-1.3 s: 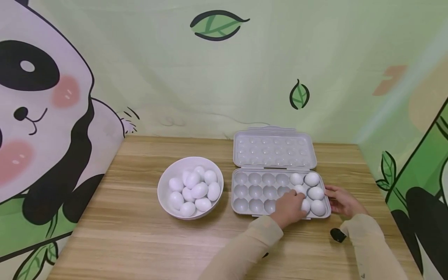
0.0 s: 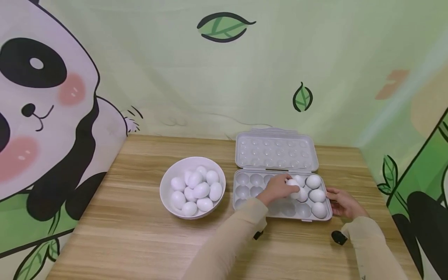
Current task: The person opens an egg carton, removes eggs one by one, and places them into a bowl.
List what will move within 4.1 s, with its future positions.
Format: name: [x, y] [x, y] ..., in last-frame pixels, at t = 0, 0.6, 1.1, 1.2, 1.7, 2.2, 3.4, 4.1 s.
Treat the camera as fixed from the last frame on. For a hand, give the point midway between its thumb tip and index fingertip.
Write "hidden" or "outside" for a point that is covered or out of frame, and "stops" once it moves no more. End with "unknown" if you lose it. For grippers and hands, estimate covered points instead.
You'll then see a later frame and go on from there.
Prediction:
white egg: [292, 185] [265, 160] [231, 151] [224, 151] [194, 156] [187, 164] [193, 164] [195, 164]
left hand: [287, 182] [262, 156] [230, 148] [223, 149] [196, 155] [188, 161] [194, 162] [195, 159]

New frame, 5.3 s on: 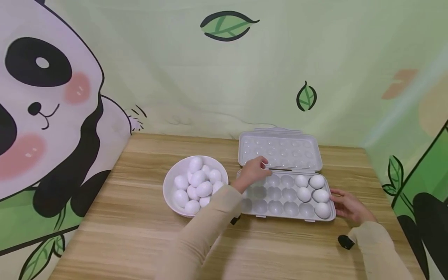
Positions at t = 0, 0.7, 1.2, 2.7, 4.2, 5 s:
white egg: [304, 194] [304, 194] [305, 194] [281, 160] [206, 192] [203, 201]
left hand: [263, 166] [293, 187] [295, 190] [274, 159] [204, 190] [202, 198]

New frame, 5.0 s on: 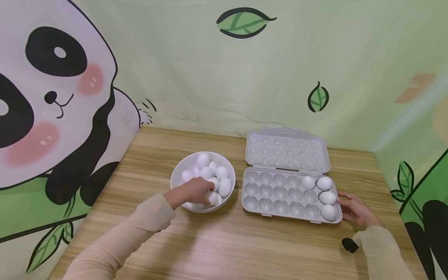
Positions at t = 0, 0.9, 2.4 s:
left hand: [209, 194] [210, 196] [273, 174]

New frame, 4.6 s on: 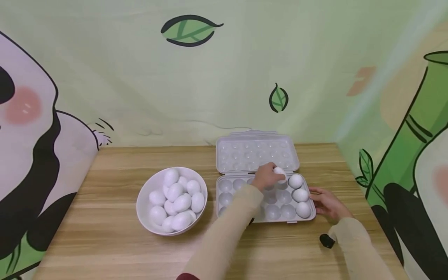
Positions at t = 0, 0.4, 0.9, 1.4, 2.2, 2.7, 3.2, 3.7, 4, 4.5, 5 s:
white egg: [279, 174] [267, 154] [228, 141] [184, 160] [157, 178] [157, 178] [157, 179] stops
left hand: [273, 172] [262, 151] [227, 141] [186, 159] [162, 177] [161, 174] [161, 175] [162, 176] [163, 176] [166, 171] [216, 155]

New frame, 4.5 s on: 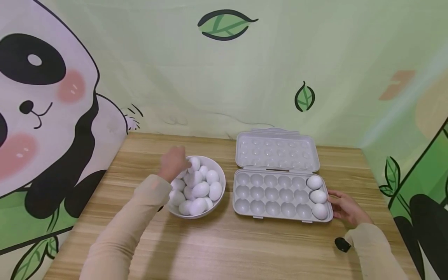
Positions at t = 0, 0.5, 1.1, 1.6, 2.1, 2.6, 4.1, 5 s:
white egg: [320, 211] [320, 211] [320, 211] [320, 210] [321, 209] [318, 206] [226, 159] [184, 178]
left hand: [188, 159] [237, 148] [298, 190] [310, 204] [311, 205] [310, 203] [225, 158] [186, 175]

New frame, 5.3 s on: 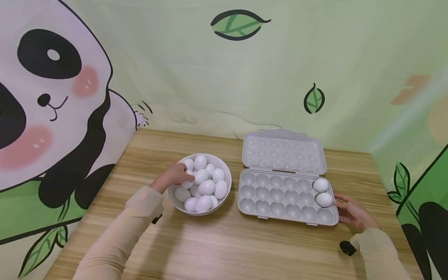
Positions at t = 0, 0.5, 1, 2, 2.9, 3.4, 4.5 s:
left hand: [190, 174] [189, 173] [190, 174] [212, 155] [294, 183] [315, 194] [315, 195]

